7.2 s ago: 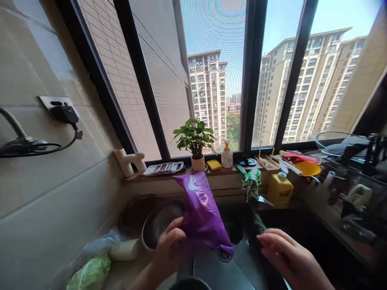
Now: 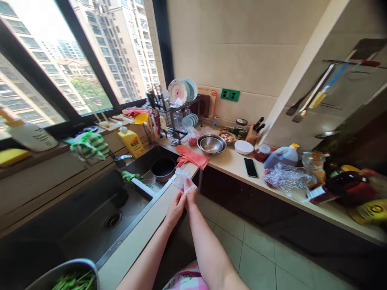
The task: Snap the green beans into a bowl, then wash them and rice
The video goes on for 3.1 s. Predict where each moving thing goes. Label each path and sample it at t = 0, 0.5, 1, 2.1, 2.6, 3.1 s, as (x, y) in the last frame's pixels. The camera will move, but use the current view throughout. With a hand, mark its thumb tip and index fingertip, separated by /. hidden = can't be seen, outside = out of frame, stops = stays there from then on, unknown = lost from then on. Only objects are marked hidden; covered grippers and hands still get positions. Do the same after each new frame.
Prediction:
left hand: (188, 194)/(185, 201) (171, 203)/(169, 213) (169, 211)/(168, 220) (155, 210)/(153, 209) (166, 192)/(160, 199) (172, 199)/(170, 206)
right hand: (187, 178)/(181, 177) (168, 184)/(161, 182) (168, 188)/(162, 188) (156, 177)/(143, 178) unknown

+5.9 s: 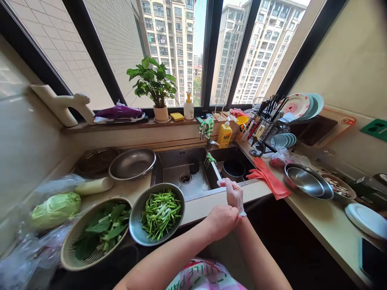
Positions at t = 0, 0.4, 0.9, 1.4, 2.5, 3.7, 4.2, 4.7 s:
steel mixing bowl: (157, 213) (157, 213) (157, 213) (180, 191) (202, 200) stops
pile of green beans: (161, 213) (161, 213) (161, 213) (178, 191) (199, 203) (201, 198) (202, 201) (198, 202)
left hand: (241, 217)/(236, 220) (244, 270)/(241, 269) (156, 246)/(154, 249) (169, 211)/(162, 213) (184, 210)/(181, 204) (183, 204)/(180, 198) stops
right hand: (223, 181)/(219, 177) (208, 199)/(204, 199) (197, 206)/(196, 210) (196, 183)/(194, 186) (196, 182)/(193, 177) (196, 211)/(185, 191) (195, 207)/(189, 199) (211, 207)/(197, 188)

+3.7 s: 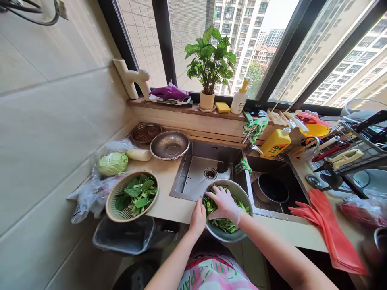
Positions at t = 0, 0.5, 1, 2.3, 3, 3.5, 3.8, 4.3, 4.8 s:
right hand: (214, 223)/(208, 195) (213, 216)/(210, 203) (231, 226)/(222, 196) (226, 224)/(222, 198) (208, 209)/(208, 202) (209, 207)/(209, 205) (209, 207)/(211, 205) (209, 208)/(211, 198) (212, 204)/(213, 201)

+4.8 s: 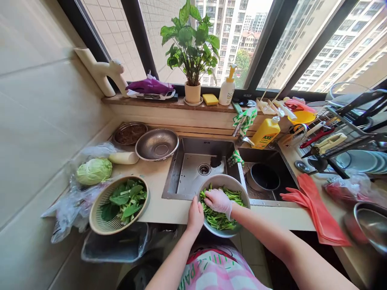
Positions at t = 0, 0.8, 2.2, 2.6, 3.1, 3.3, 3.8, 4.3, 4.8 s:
pile of green beans: (222, 208) (216, 202) (222, 204) (222, 215) (218, 204) (220, 205) (216, 211) (217, 210) (220, 212)
left hand: (199, 203)/(199, 196) (199, 204)/(198, 195) (202, 195)/(204, 190) (198, 193)/(200, 188) (198, 191)/(200, 185) (197, 190)/(200, 184) (196, 194)/(198, 190) stops
right hand: (206, 201)/(208, 197) (213, 222)/(207, 198) (217, 202)/(217, 193) (204, 204)/(206, 195) (207, 216)/(210, 206) (204, 211)/(208, 202) (206, 209)/(209, 194) (207, 206)/(209, 198) (206, 211)/(204, 203)

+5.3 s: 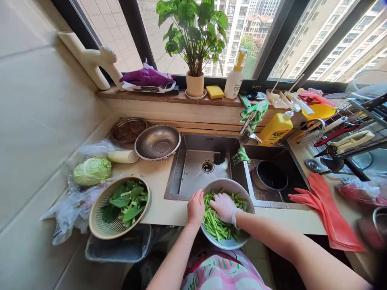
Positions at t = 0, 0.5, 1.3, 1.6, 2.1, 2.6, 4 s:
steel mixing bowl: (227, 213) (228, 214) (226, 207) (226, 209) (225, 210) (225, 210) (220, 209)
pile of green beans: (223, 216) (219, 215) (218, 204) (223, 211) (217, 209) (221, 215) (215, 213)
left hand: (202, 193)/(204, 189) (200, 209)/(200, 201) (199, 198)/(200, 190) (200, 195)/(202, 188) (200, 193)/(202, 187) (200, 209)/(195, 199) (194, 199)/(194, 192)
right hand: (211, 213)/(214, 207) (228, 231)/(223, 195) (223, 218)/(215, 204) (213, 198)/(215, 187) (215, 225)/(212, 207) (213, 210)/(215, 191) (221, 223)/(215, 194)

